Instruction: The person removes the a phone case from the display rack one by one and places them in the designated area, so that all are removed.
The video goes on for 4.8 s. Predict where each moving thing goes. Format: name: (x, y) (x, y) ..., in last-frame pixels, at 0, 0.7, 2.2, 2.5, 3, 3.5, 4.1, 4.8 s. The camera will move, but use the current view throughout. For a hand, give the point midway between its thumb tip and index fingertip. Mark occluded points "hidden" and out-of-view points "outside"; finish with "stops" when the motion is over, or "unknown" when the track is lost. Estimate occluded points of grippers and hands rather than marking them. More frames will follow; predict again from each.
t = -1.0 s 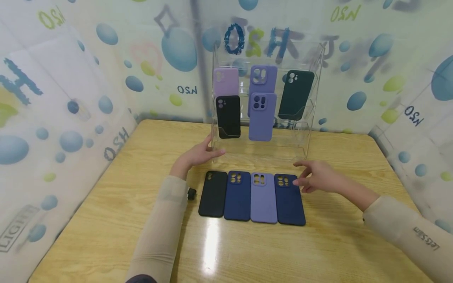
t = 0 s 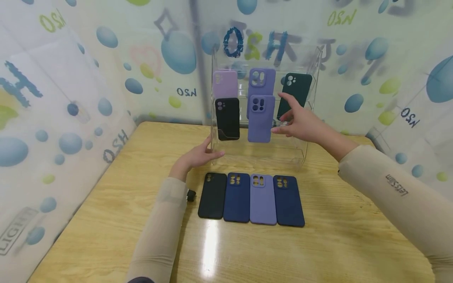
lavender purple phone case: (260, 119) (260, 120) (257, 119) (262, 114) (269, 122) (290, 151) (315, 164) (323, 185)
right hand: (271, 111) (263, 109) (264, 112) (270, 108) (282, 118) (304, 145) (330, 162) (334, 177)

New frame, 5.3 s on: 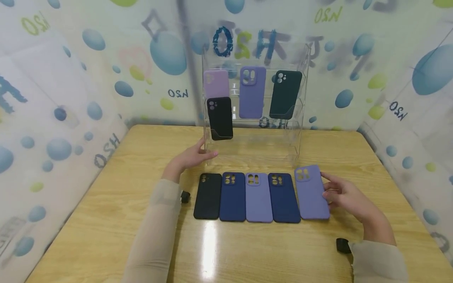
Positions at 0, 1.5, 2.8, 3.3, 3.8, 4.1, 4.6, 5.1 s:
lavender purple phone case: (311, 192) (310, 200) (302, 210) stops
right hand: (319, 182) (314, 187) (229, 105) (220, 105) (220, 111) (222, 112) stops

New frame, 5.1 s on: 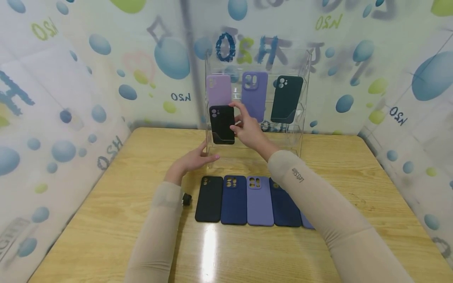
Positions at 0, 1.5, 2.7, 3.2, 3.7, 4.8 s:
black phone case: (222, 125) (239, 121) (271, 148) (289, 155) (307, 157) (332, 177)
right hand: (226, 115) (246, 113) (279, 139) (298, 141) (317, 143) (334, 161)

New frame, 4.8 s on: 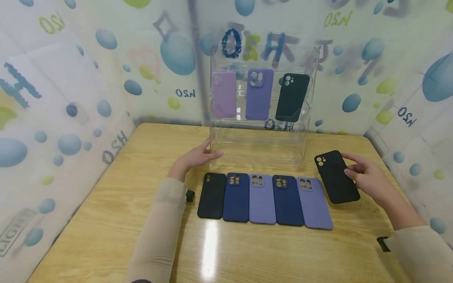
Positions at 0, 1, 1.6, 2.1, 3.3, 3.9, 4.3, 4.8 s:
black phone case: (337, 177) (339, 192) (338, 194) (341, 203) (340, 207) stops
right hand: (339, 161) (341, 177) (342, 181) (346, 190) (341, 198) (342, 187) (340, 166) (320, 152)

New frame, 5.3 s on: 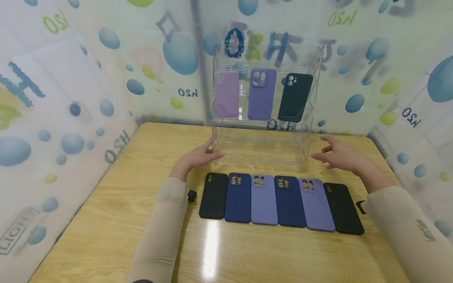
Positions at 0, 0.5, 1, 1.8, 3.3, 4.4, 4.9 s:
right hand: (312, 145) (307, 132) (304, 128) (302, 128) (296, 140) (290, 148) (292, 148)

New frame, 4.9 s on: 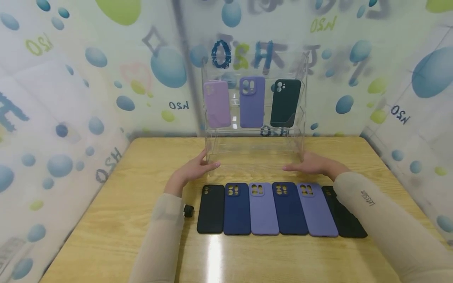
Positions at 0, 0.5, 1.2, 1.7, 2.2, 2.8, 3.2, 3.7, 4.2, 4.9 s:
left hand: (211, 153) (211, 153) (211, 154) (211, 154) (210, 154) (211, 154) (211, 153) (212, 153) (211, 153) (204, 101)
right hand: (286, 153) (285, 152) (296, 143) (292, 151) (290, 147) stops

